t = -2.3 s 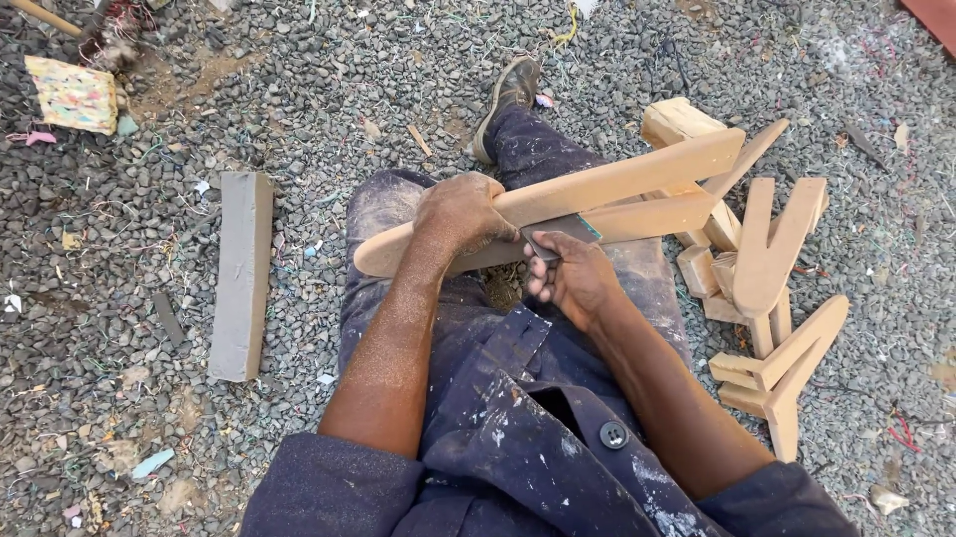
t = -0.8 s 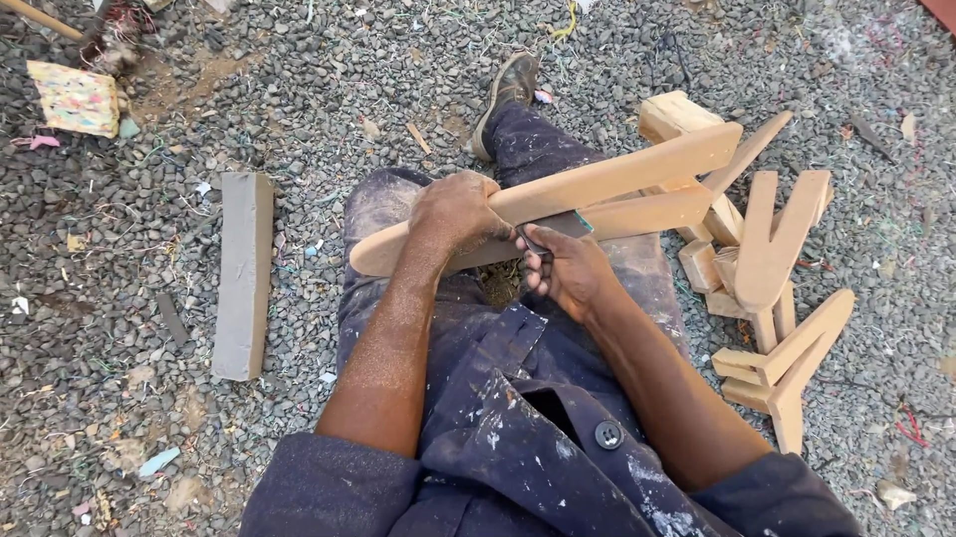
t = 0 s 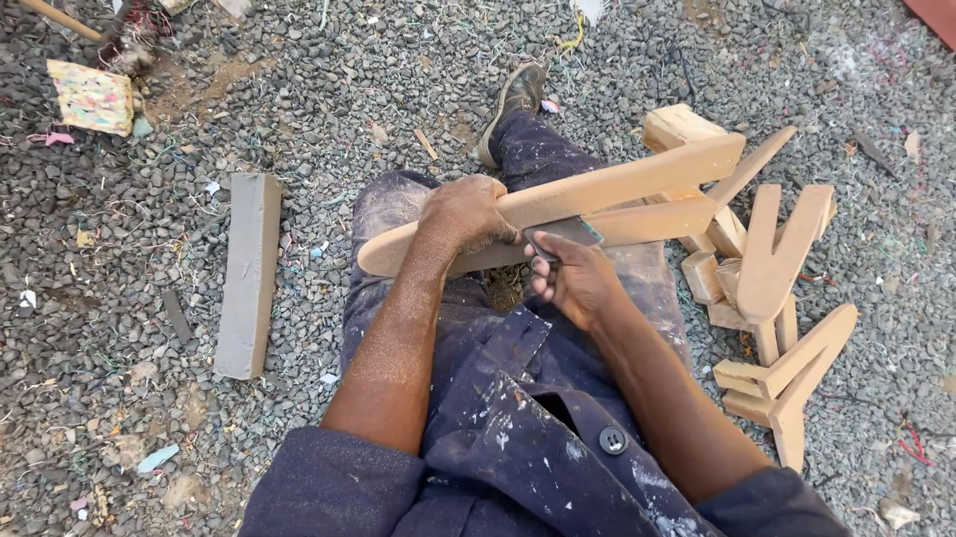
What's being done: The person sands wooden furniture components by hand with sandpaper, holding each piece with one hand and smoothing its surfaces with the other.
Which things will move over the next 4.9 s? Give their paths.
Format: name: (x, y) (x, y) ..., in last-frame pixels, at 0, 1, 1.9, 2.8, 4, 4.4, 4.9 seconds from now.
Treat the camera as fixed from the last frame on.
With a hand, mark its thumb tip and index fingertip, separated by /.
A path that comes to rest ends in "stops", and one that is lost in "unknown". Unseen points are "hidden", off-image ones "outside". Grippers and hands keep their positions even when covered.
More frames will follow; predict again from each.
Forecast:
forked wooden furniture leg: (562, 206) (569, 221) (583, 252) (573, 232) stops
folded dark sandpaper: (562, 236) (696, 213) (668, 278) (648, 247) (574, 257) (594, 255) (625, 244)
left hand: (516, 238)/(503, 219) (503, 230)/(524, 240) (548, 256)/(522, 256) (551, 233)/(506, 242) (554, 233)/(509, 241) (547, 224)/(508, 240) (548, 219)/(508, 241)
right hand: (541, 234)/(532, 248) (686, 224)/(652, 251) (677, 318)/(664, 263) (639, 277)/(652, 231) (568, 295)/(568, 262) (576, 267)/(582, 255) (602, 270)/(613, 265)

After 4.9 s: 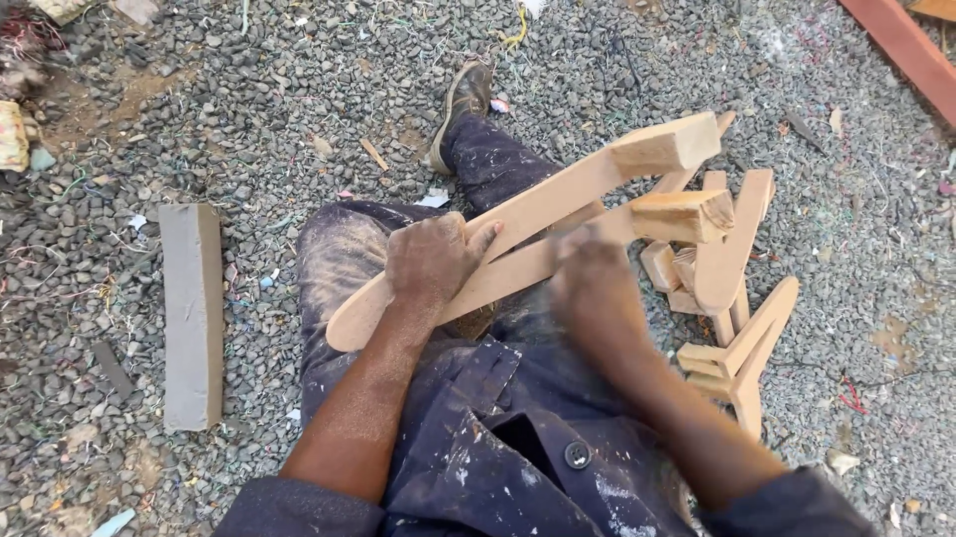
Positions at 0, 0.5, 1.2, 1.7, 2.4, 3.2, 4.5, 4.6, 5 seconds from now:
folded dark sandpaper: (577, 248) (561, 253) (561, 262) (552, 214) (534, 214) (501, 227) (513, 212) (494, 224) (500, 218)
left hand: (496, 227)/(458, 250) (478, 214)/(449, 250) (465, 218)/(448, 249) (463, 207)/(458, 248) (468, 200)/(459, 253) (468, 200)/(456, 253) (466, 200)/(458, 231) (457, 198)/(442, 215) (456, 195)/(437, 205)
right hand: (555, 275)/(566, 269) (553, 281)/(543, 255) (550, 312)/(548, 251) (518, 260)/(545, 212) (510, 239)/(541, 207) (488, 258)/(503, 226) (495, 255)/(515, 220) (478, 270)/(498, 225) (485, 261)/(505, 225)

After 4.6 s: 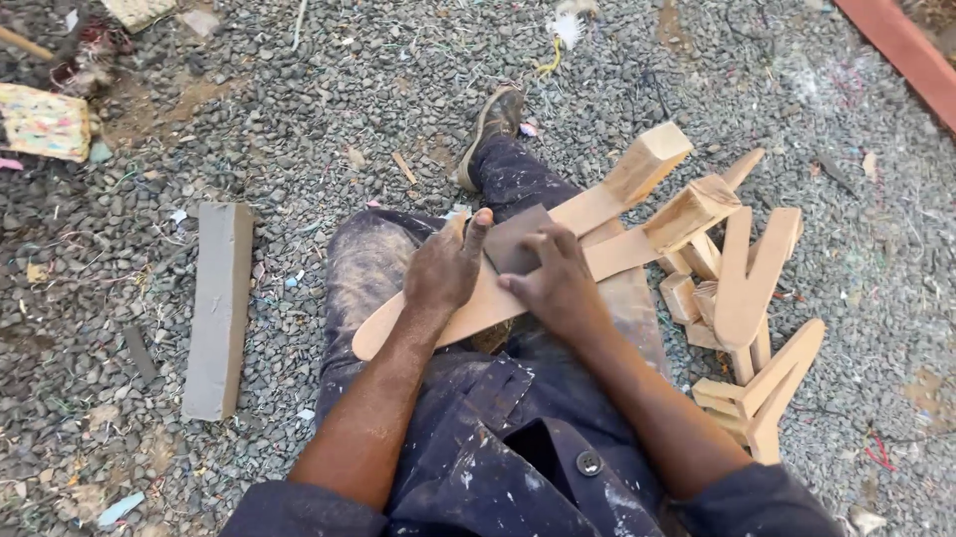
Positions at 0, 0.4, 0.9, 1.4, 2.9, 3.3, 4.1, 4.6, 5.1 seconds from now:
folded dark sandpaper: (517, 240) (523, 235) (569, 215) (551, 247) (594, 258) (549, 282) (550, 245) (510, 270) (550, 234)
left hand: (484, 214)/(467, 229) (484, 210)/(463, 220) (480, 211)/(461, 221) (481, 213)/(465, 224) (488, 239)/(478, 245) (483, 237)/(481, 250) (464, 206)/(477, 242) (464, 208)/(477, 237) (467, 215)/(473, 238)
right hand: (499, 284)/(521, 241) (506, 276)/(527, 242) (547, 249)/(567, 214) (534, 294)/(543, 249) (608, 280)/(598, 270) (562, 294)/(543, 280) (539, 280)/(537, 250) (499, 306)/(487, 282) (537, 225)/(527, 229)

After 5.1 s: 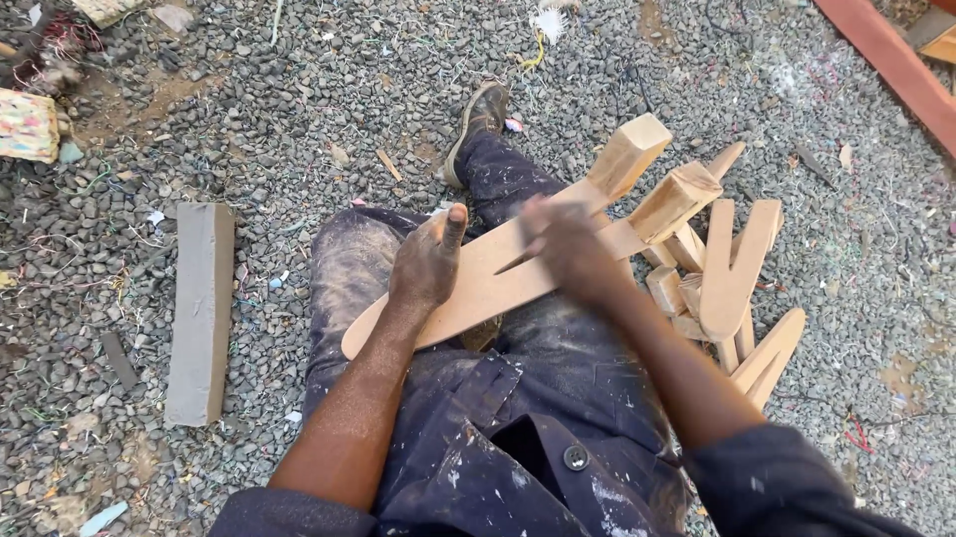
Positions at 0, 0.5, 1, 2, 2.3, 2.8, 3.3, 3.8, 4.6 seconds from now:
folded dark sandpaper: (541, 227) (545, 219) (501, 258) (590, 244) (546, 265) (591, 240) (588, 243) (560, 265) (508, 304)
left hand: (457, 208)/(463, 232) (460, 205)/(462, 221) (460, 202)/(459, 229) (472, 220)/(471, 239) (477, 227)/(473, 245) (488, 239)/(477, 244) stops
right hand: (527, 218)/(518, 222) (538, 231)/(534, 196) (489, 287)/(475, 251) (570, 290)/(574, 227) (564, 285)/(549, 274) (600, 257)/(597, 242) (574, 259)/(588, 264) (586, 256)/(584, 259) (539, 315)/(508, 300)

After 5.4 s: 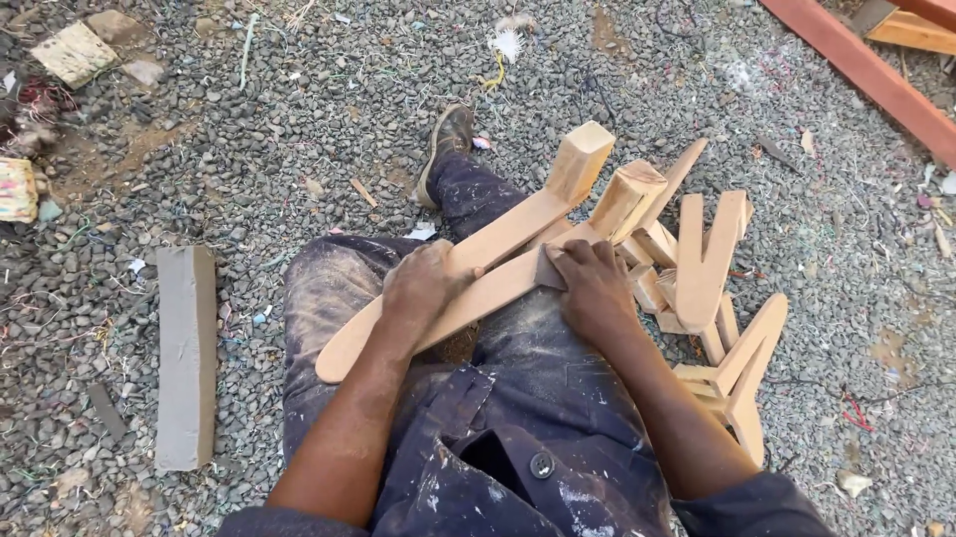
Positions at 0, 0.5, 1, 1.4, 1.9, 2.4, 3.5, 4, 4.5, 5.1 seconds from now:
forked wooden furniture leg: (493, 265) (496, 260) (483, 233) (496, 253) (493, 250) (493, 252) (483, 256) (483, 255) (480, 257) (513, 265)
folded dark sandpaper: (551, 268) (550, 263) (595, 221) (627, 187) (662, 149) (723, 154) (576, 275) (585, 258) (583, 247) (629, 247)
left hand: (477, 270)/(455, 259) (489, 303)/(484, 245) (475, 253)/(464, 226) (467, 280)/(475, 245) (471, 281)/(476, 252) (470, 278)/(473, 254) (441, 253)/(460, 250) (443, 242)/(457, 258) (456, 249)/(457, 245) (556, 259)/(544, 259)
right hand: (576, 292)/(552, 255) (566, 291)/(552, 251) (591, 245)/(597, 206) (644, 201)/(636, 165) (677, 167)/(664, 124) (713, 178)/(732, 137) (578, 245)/(586, 234) (595, 226)/(590, 191) (604, 217)/(602, 187) (600, 208)/(637, 188)

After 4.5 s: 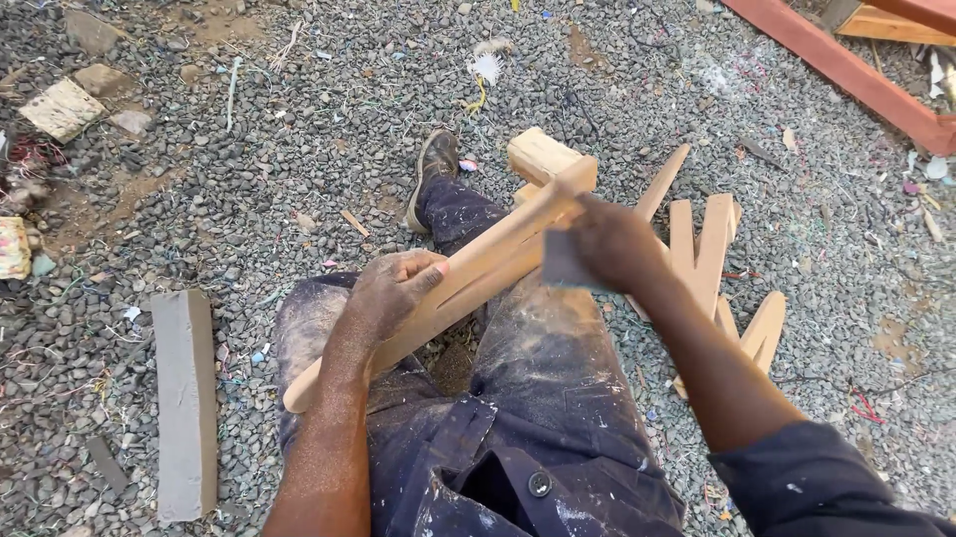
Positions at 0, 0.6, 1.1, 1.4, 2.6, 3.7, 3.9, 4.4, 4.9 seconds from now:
forked wooden furniture leg: (466, 276) (499, 281) stops
folded dark sandpaper: (566, 258) (611, 255) (649, 242) (673, 240) (604, 258) (672, 234) (583, 319) (610, 278) (533, 296)
left hand: (442, 270)/(443, 266) (541, 272)/(529, 272) (538, 271)/(527, 267) (546, 280)/(520, 278) (538, 272)/(526, 281) (554, 278)/(534, 288) (556, 259)/(538, 275) (523, 233)/(530, 284) (465, 197)/(522, 252)
right hand: (584, 228)/(579, 198) (579, 219)/(613, 197) (651, 195)/(641, 196) (719, 213)/(641, 220) (572, 242)/(597, 248) (643, 220)/(668, 218) (544, 340)/(571, 315) (586, 279)/(612, 276) (523, 311)/(483, 288)

